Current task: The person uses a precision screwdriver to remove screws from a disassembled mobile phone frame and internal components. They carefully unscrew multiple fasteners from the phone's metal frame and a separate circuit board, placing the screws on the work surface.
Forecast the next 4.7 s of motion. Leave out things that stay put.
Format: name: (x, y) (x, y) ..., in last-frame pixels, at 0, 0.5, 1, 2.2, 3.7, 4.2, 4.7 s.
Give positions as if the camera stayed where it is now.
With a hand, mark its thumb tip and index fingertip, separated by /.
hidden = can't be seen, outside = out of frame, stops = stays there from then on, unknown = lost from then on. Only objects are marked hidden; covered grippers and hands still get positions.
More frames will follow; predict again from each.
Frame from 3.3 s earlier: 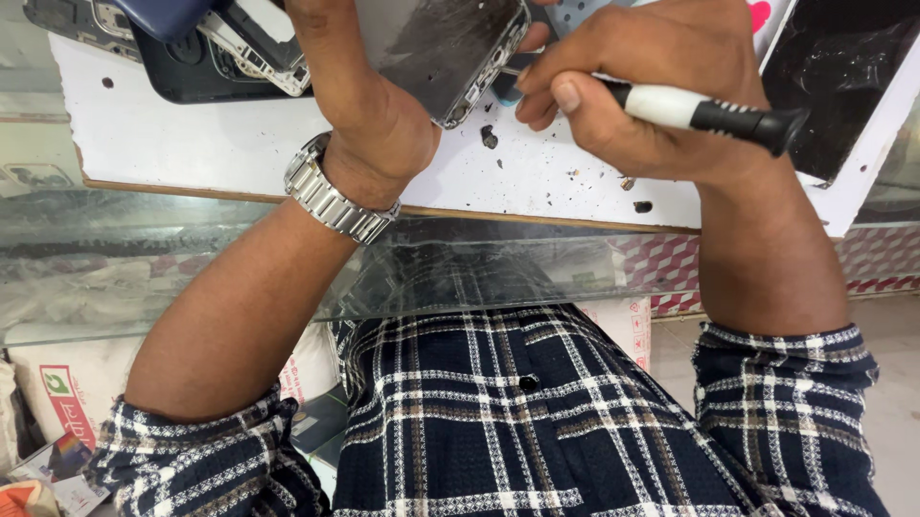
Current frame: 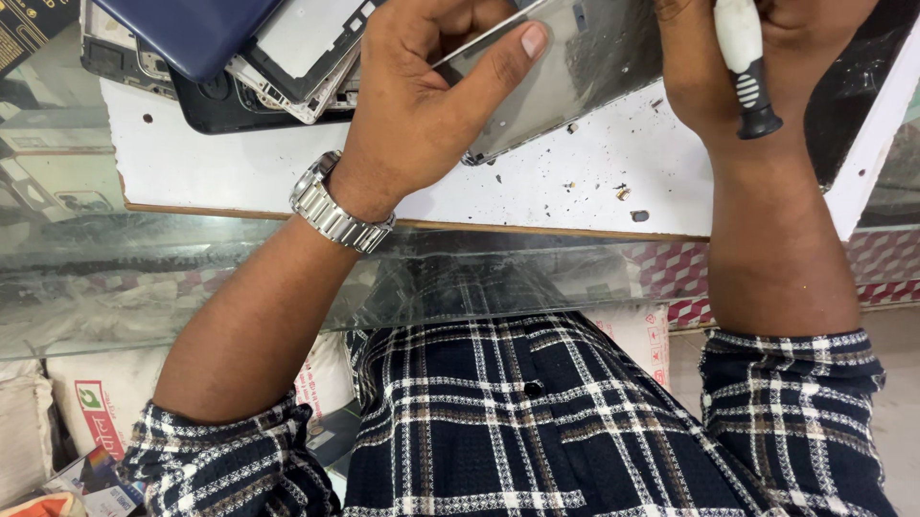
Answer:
black and white precision screwdriver: (739, 36) (722, 39) (705, 42) (673, 79) hidden (714, 44) (668, 77)
phone chassis with glossy grey panel: (568, 72) (568, 71) (561, 71) (532, 66) (539, 61) (536, 58) (529, 61)
left hand: (534, 41)/(500, 72) (535, 30)/(501, 52) (523, 25)/(495, 41) outside/(493, 33) outside/(486, 23) stops

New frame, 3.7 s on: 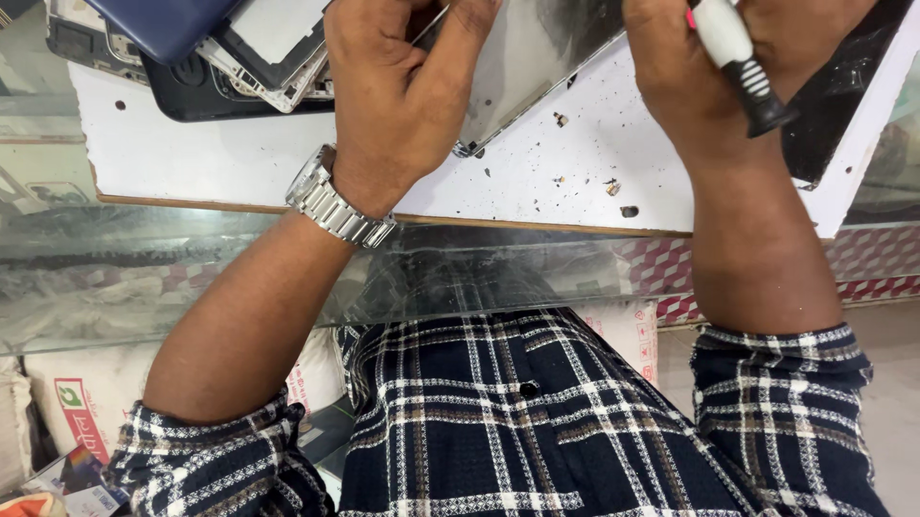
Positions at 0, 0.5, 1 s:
black and white precision screwdriver: hidden (711, 39) (665, 72)

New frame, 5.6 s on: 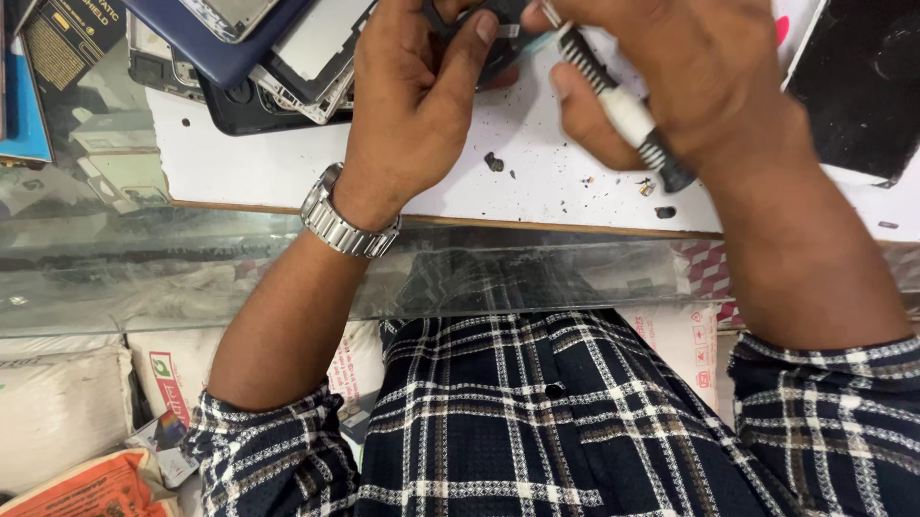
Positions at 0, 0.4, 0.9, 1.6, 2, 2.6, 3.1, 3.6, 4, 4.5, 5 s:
black and white precision screwdriver: (621, 112) (601, 109) (641, 68) (632, 77) (633, 92) (677, 39) (660, 46) (629, 55) (694, 12) (674, 19) outside
teal phone back cover with grey dotted inside: (500, 36) (504, 29) (534, 17) (518, 28) (524, 23) (520, 28) (514, 32) (509, 20) outside outside outside
left hand: (487, 22)/outside (495, 26)/outside (491, 20)/outside (487, 24)/(481, 14) (477, 36)/(471, 30) (483, 40)/(478, 19) (486, 48)/(482, 8) (491, 62)/outside (479, 58)/outside (485, 68)/outside (493, 70)/outside
right hand: (592, 44)/(577, 22) (584, 42)/(566, 23) (628, 2)/outside (592, 34)/(575, 29) (560, 55)/(561, 60) (605, 35)/(587, 36) (580, 37)/(564, 48) (549, 53)/(536, 57) outside/(575, 11) (558, 14)/(556, 11) outside

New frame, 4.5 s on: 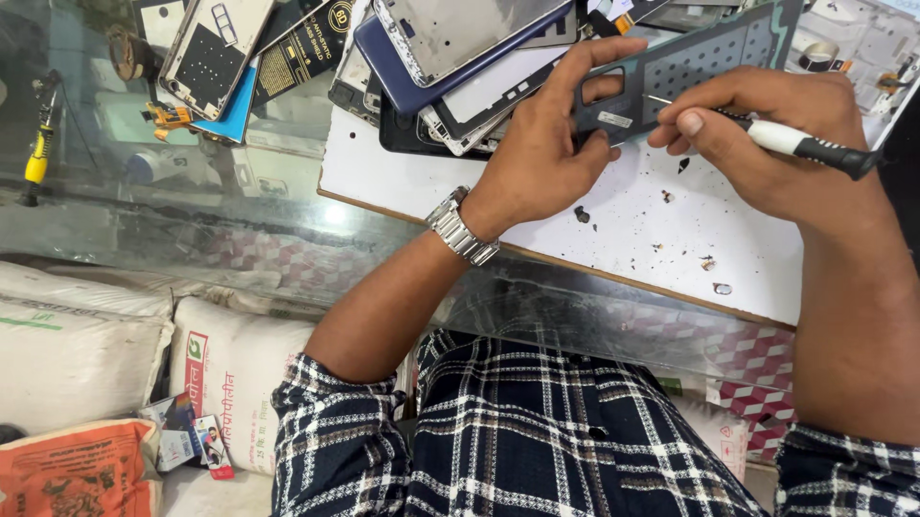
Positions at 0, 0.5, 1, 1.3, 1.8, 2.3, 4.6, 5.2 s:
black and white precision screwdriver: (773, 136) (834, 118) (903, 100) outside (848, 182) (804, 210) hidden hidden
teal phone back cover with grey dotted inside: (690, 75) (679, 85) (698, 103) (715, 101) (688, 116) (668, 137) (782, 119) (774, 121)
left hand: (599, 141)/(630, 38) (606, 144)/(632, 37) (603, 119)/(588, 22) (612, 94)/(611, 71) (619, 87)/(618, 66) (607, 79)/(595, 63) (407, 53)/(394, 79) (400, 79)/(402, 92)
right hand: (680, 115)/(676, 112) (752, 63)/(743, 65) (786, 91)/(800, 98) (815, 79)/(829, 80) (767, 121)/(795, 98) (712, 156)/(742, 121) (852, 119)/(850, 102) (857, 119)/(844, 101)

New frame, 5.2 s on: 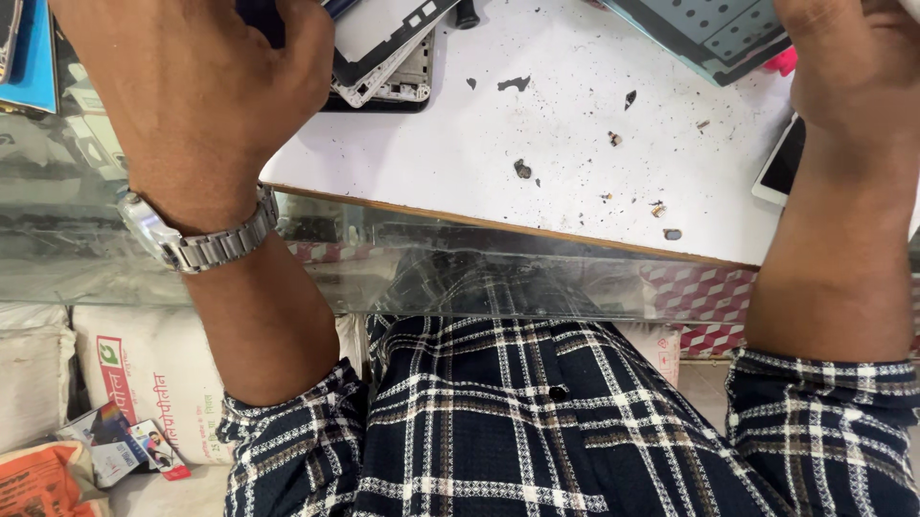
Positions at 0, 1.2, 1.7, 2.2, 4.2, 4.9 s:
black and white precision screwdriver: hidden hidden (824, 32) (664, 144) hidden (678, 86)
teal phone back cover with grey dotted inside: (712, 26) (677, 35) (621, 81) (587, 62) hidden outside
right hand: (797, 14)/outside (788, 8)/(777, 28) (695, 46)/(705, 55) (609, 81)/(628, 72) unknown

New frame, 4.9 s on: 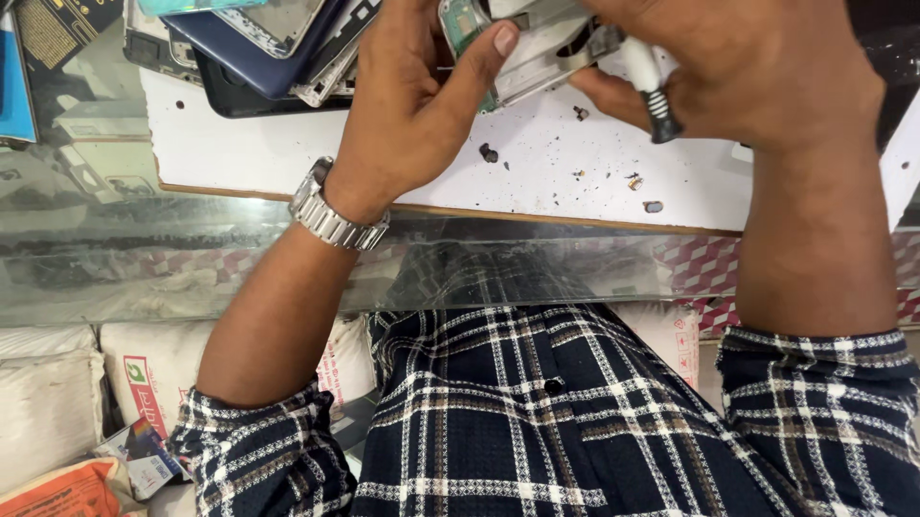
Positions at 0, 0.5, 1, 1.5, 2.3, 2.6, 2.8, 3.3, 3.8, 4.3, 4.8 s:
black and white precision screwdriver: (640, 65) (646, 93) (670, 88) (674, 62) (723, 32) (729, 26) (704, 60) outside outside (806, 7) (685, 90)
silver phone frame with green circuit board: (535, 50) (528, 43) (535, 44) (536, 38) (544, 21) (544, 11) outside (584, 27) (591, 57) (589, 59) (577, 63)
left hand: (503, 35)/outside (508, 48)/outside (511, 51)/outside (508, 41)/outside (505, 35)/outside (504, 40)/outside (511, 40)/outside (521, 72)/outside (549, 131)/(583, 72) (558, 133)/(556, 109) (558, 132)/(551, 110)
right hand: (592, 91)/(617, 17) (628, 48)/(600, 23) (643, 45)/(615, 19) (626, 29)/(598, 27) outside (672, 7)/(636, 11) (668, 24)/(641, 26) outside (687, 42)/(680, 32) (672, 64)/(652, 53) (623, 103)/(647, 56)

